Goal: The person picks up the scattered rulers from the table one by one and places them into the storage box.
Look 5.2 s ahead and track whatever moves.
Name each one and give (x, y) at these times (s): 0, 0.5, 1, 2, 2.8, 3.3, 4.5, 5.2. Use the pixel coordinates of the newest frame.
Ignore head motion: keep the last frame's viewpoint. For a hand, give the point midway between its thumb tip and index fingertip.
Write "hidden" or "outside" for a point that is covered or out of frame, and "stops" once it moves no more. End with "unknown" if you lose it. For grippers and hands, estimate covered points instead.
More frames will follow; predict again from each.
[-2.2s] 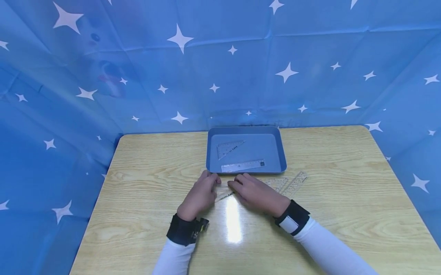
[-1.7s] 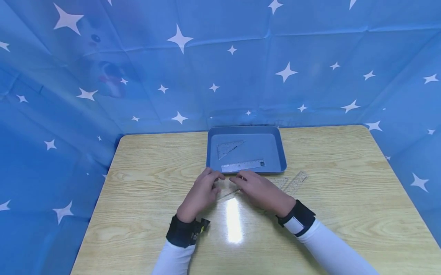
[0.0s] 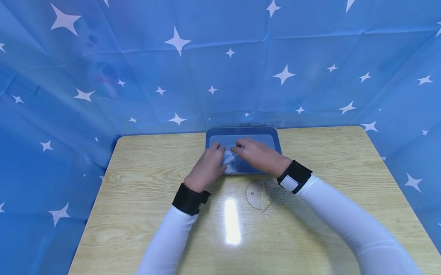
clear triangular set square: (229, 156) (232, 156) (231, 153) (231, 146) (232, 146) (228, 150) stops
left hand: (225, 159) (225, 155) (223, 153) (224, 146) (226, 145) (232, 148) (246, 181) (247, 195)
right hand: (234, 153) (234, 150) (235, 150) (255, 156) (258, 158) (262, 164) (261, 190) (257, 193)

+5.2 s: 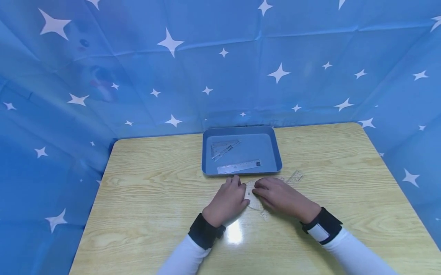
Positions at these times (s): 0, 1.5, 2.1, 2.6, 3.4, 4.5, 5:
clear semicircular protractor: (252, 195) (238, 193) (235, 193) stops
left hand: (244, 194) (232, 196) (231, 196) (226, 197) stops
right hand: (254, 193) (242, 199) (241, 192) (240, 191) (237, 193) stops

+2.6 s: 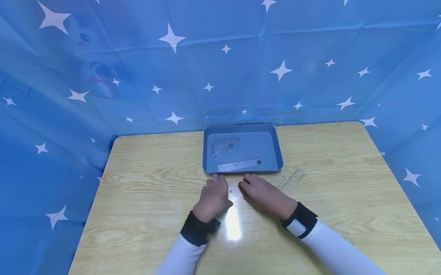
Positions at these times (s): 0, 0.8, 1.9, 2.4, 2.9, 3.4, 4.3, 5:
left hand: (227, 195) (227, 195) (227, 195) (228, 195) (228, 194) (228, 194) (228, 188) (228, 182)

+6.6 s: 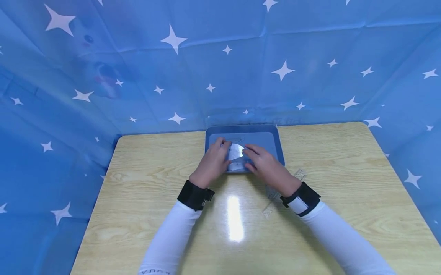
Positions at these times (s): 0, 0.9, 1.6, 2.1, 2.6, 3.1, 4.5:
clear semicircular protractor: (236, 151) (231, 144) (231, 144) (227, 145) stops
small clear triangular set square: (271, 192) (271, 192) (271, 192) (275, 186) (275, 186) (269, 188) (257, 188)
left hand: (230, 151) (226, 144) (227, 143) (229, 144) (233, 159) (241, 181) (248, 189)
right hand: (243, 158) (282, 158) (284, 177) (279, 177) (275, 183) (271, 185) (256, 189)

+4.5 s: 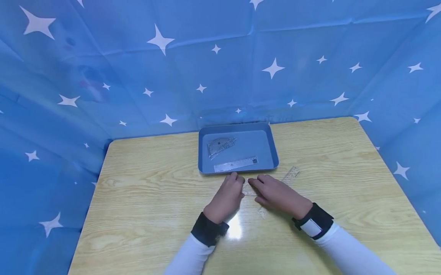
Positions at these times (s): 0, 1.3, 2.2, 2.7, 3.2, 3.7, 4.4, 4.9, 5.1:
small clear triangular set square: (249, 189) (247, 193) (242, 184) (239, 181) (239, 174) (236, 166) (227, 151) (223, 147) (221, 145)
left hand: (243, 189) (241, 189) (235, 180) (235, 175) (235, 172) (231, 163) (223, 150) (220, 146) (218, 146)
right hand: (251, 188) (249, 190) (245, 182) (244, 179) (240, 173) (236, 165) (240, 156) (259, 156) (268, 155)

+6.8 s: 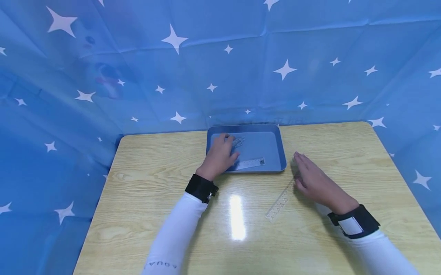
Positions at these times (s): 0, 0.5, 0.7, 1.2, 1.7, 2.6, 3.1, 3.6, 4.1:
left hand: (236, 146) (247, 162) (252, 169) (263, 184) (268, 199) (267, 201) (260, 197) (261, 196) (262, 194)
right hand: (294, 166) (293, 176) (292, 177) (292, 181) (292, 183) (285, 187) stops

